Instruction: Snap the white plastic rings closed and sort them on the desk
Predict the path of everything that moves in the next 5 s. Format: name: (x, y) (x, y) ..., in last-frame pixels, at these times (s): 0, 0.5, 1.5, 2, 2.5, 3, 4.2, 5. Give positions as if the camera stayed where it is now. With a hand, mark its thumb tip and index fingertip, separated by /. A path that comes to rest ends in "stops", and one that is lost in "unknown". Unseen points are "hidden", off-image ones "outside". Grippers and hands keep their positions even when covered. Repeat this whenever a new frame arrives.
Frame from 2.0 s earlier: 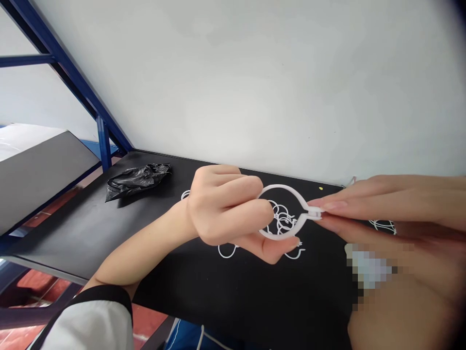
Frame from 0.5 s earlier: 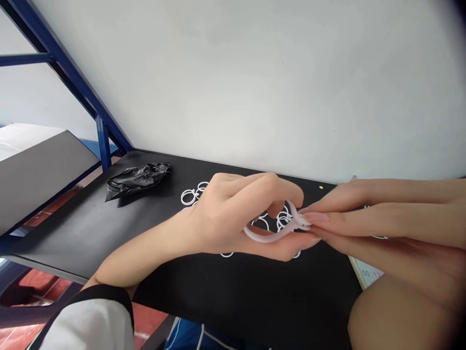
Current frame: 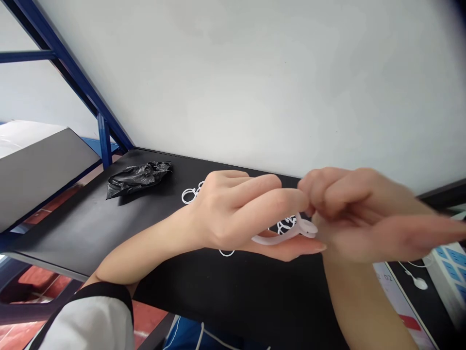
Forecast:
white plastic ring: (281, 224) (282, 230) (267, 230) (267, 230) (267, 231) (277, 233) hidden hidden
white plastic ring: hidden hidden hidden hidden hidden hidden (258, 212) (284, 189)
left hand: (322, 247)/(295, 209) (353, 269)/(301, 220) (361, 299)/(275, 228) (348, 302)/(268, 229) (329, 302)/(267, 220) (339, 305)/(278, 227) (227, 196)/(230, 200) (273, 179)/(274, 175)

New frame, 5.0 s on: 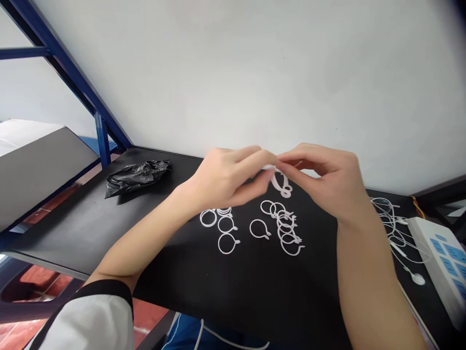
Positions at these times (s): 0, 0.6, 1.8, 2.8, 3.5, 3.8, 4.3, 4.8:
white plastic ring: (280, 182) (292, 188) (285, 181) (271, 199) (265, 200) (266, 196) (260, 202) (259, 202)
left hand: (269, 172)/(271, 169) (290, 215)/(258, 202) (289, 199)/(260, 199) (314, 248)/(280, 177) (308, 229)/(272, 182) (296, 214)/(282, 183) (309, 230)/(274, 183) (296, 211)/(274, 185)
right hand: (281, 165)/(274, 167) (309, 174)/(312, 172) (313, 195)/(309, 198) (302, 212)/(299, 221) (295, 210)/(300, 219) (312, 211)/(304, 218) (311, 221)/(295, 211) (318, 215)/(293, 221)

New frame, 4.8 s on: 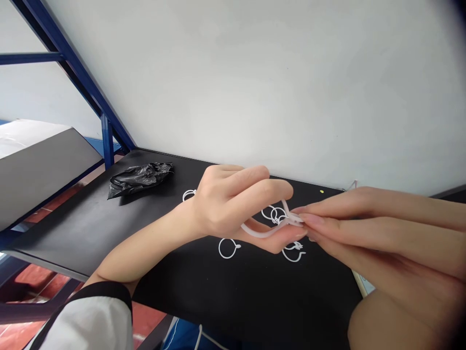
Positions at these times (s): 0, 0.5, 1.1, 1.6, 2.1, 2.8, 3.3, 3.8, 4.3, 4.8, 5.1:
white plastic ring: (265, 214) (265, 214) (265, 214) (264, 215) (266, 217) (248, 223) (237, 227) stops
white plastic ring: (260, 238) (260, 238) (260, 238) (260, 238) (260, 238) (260, 238) (260, 238) (258, 238) (273, 212) (276, 208) (281, 205)
left hand: (301, 225)/(280, 197) (305, 225)/(278, 201) (303, 220)/(278, 202) (293, 217)/(280, 198) (283, 202)/(280, 202) (226, 211)/(233, 220) (228, 208)/(232, 217) (227, 204)/(229, 215) (261, 192)/(257, 192) (284, 208)/(281, 201) (280, 218)/(269, 200)
right hand: (323, 230)/(299, 234) (321, 230)/(299, 238) (318, 238)/(296, 237) (314, 242)/(296, 234) (302, 212)/(297, 225) (267, 215)/(265, 211) (260, 230)/(259, 228) (267, 231)/(260, 229) (281, 205)/(282, 208) (284, 197)/(283, 198) (292, 201)/(288, 188)

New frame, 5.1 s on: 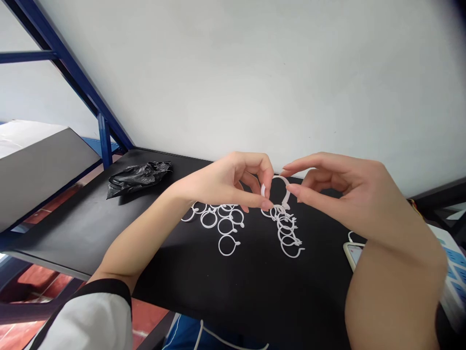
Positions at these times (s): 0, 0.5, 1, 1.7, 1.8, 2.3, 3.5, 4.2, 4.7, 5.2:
white plastic ring: (277, 192) (279, 189) (280, 189) (273, 201) (270, 207) (269, 204) stops
left hand: (277, 206)/(265, 190) (283, 215)/(260, 190) (287, 218)/(299, 178) (292, 227)/(290, 195) (297, 242)/(285, 199) (291, 220)/(286, 201) (285, 214)/(284, 199) stops
right hand: (288, 190)/(284, 178) (286, 211)/(294, 221) (298, 206)/(290, 218) (298, 206)/(289, 214) (295, 208)/(288, 217) (302, 200)/(296, 215) (320, 204)/(294, 213) stops

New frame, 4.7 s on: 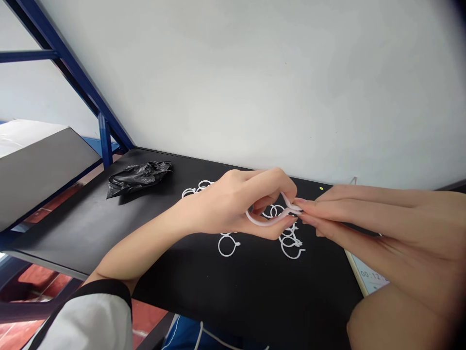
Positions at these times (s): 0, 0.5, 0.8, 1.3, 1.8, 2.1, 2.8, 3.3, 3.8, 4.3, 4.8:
left hand: (287, 219)/(285, 206) (286, 219)/(285, 207) (287, 218)/(284, 208) (286, 220)/(285, 208) (288, 223)/(285, 206) (289, 223)/(286, 205) (302, 234)/(280, 211) (300, 229)/(281, 213) (298, 225)/(281, 211) (293, 217)/(277, 214) (279, 212)/(269, 219)
right hand: (319, 216)/(295, 222) (321, 215)/(294, 221) (320, 217)/(292, 217) (320, 216)/(293, 218) (325, 216)/(296, 216) (322, 215)/(292, 214) (318, 215)/(298, 219) (319, 213)/(295, 220) (318, 212)/(299, 222) (316, 213)/(298, 221) (314, 199)/(301, 205)

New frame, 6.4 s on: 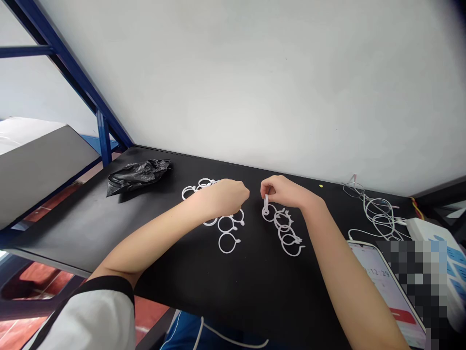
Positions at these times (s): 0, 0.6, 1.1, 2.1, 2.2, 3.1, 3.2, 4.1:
white plastic ring: (266, 204) (270, 197) (275, 195) (277, 186) (277, 191) (278, 204) (280, 203) (294, 198)
left hand: (236, 201)/(232, 209) (232, 207)/(231, 209) (269, 206)/(254, 204) (258, 197)/(246, 203) (257, 197)/(245, 203) (265, 197)/(252, 198) (265, 197)/(253, 198) (292, 214)/(296, 200)
right hand: (271, 199)/(266, 201) (279, 198)/(271, 203) (281, 196)/(274, 205) (278, 188)/(271, 191) (272, 190)/(269, 190) (278, 210)/(277, 210) (277, 209)/(276, 208) (275, 195)/(281, 201)

